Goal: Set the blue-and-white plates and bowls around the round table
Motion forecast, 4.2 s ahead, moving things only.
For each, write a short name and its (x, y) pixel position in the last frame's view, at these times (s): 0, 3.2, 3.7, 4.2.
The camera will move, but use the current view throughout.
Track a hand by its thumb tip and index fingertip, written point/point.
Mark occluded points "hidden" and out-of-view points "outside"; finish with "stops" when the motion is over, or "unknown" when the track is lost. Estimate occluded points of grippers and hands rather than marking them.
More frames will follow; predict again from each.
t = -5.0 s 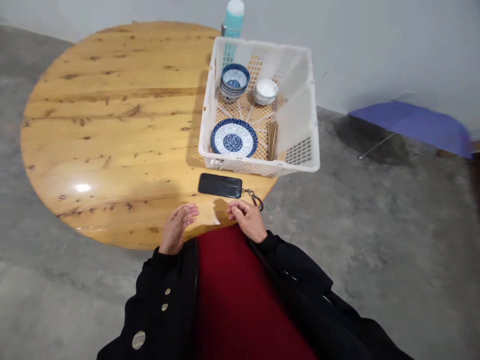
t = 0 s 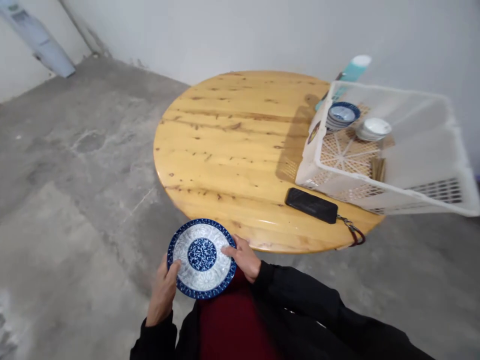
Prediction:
stack of blue-and-white plates: (202, 256) (231, 120) (233, 118) (235, 117)
blue-and-white plate: hidden hidden (233, 111) (219, 140)
right hand: (223, 250)/(223, 244) (237, 127)/(243, 131) (240, 123)/(246, 122) (221, 157)/(222, 157)

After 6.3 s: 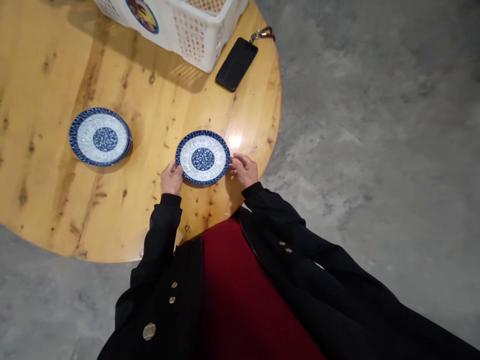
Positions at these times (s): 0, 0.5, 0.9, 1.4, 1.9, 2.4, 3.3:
left hand: (182, 167)/(180, 162) (176, 184)/(177, 181) (167, 200)/(168, 197) (166, 232)/(167, 227) (199, 246)/(195, 238) (200, 248)/(198, 240) (127, 282)/(134, 268)
right hand: (239, 160)/(235, 157) (264, 193)/(263, 193) (248, 209)/(248, 209) (251, 205)/(252, 206) (256, 214)/(258, 214) (258, 217)/(259, 218) (203, 259)/(202, 261)

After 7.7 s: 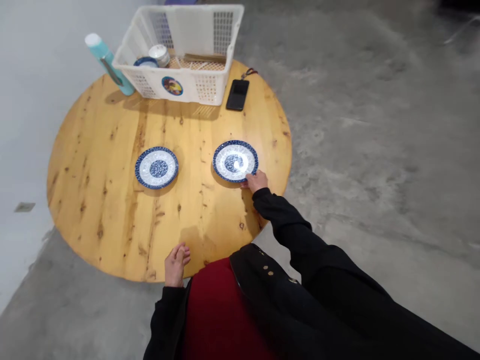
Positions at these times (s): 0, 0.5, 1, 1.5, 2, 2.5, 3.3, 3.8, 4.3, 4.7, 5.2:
blue-and-white plate: hidden hidden hidden (162, 168) (155, 195) (177, 225) (175, 223) stops
left hand: (186, 245)/(186, 245) (149, 220)/(152, 221) (142, 178)/(143, 174) (142, 176)/(141, 167) (133, 198)/(133, 180) (156, 228)/(159, 212) (155, 226)/(157, 211) (156, 223)/(157, 209) (153, 223)/(154, 212) (139, 244)/(141, 240) (137, 259)/(141, 254)

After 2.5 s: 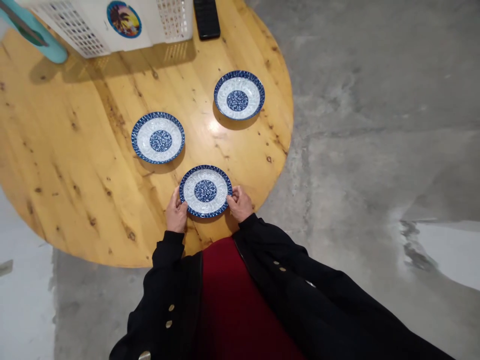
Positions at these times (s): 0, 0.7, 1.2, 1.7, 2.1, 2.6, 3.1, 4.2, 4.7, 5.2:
left hand: (190, 200)/(181, 187) (187, 199)/(178, 186) (186, 197)/(177, 185) (183, 198)/(175, 190) (180, 225)/(177, 223) (188, 238)/(185, 235) (142, 289)/(145, 279) (75, 267)/(84, 258) (80, 231)/(92, 225) (93, 211)/(99, 209)

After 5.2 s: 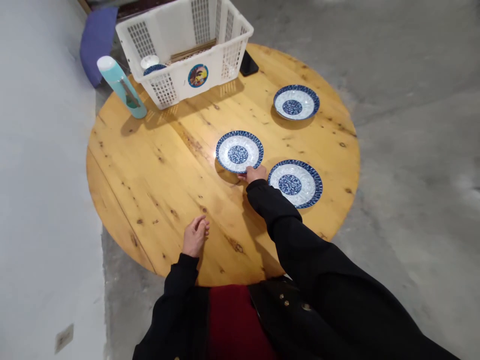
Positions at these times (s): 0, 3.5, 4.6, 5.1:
left hand: (207, 219)/(206, 218) (184, 219)/(183, 204) (168, 217)/(170, 216) (152, 249)/(155, 243)

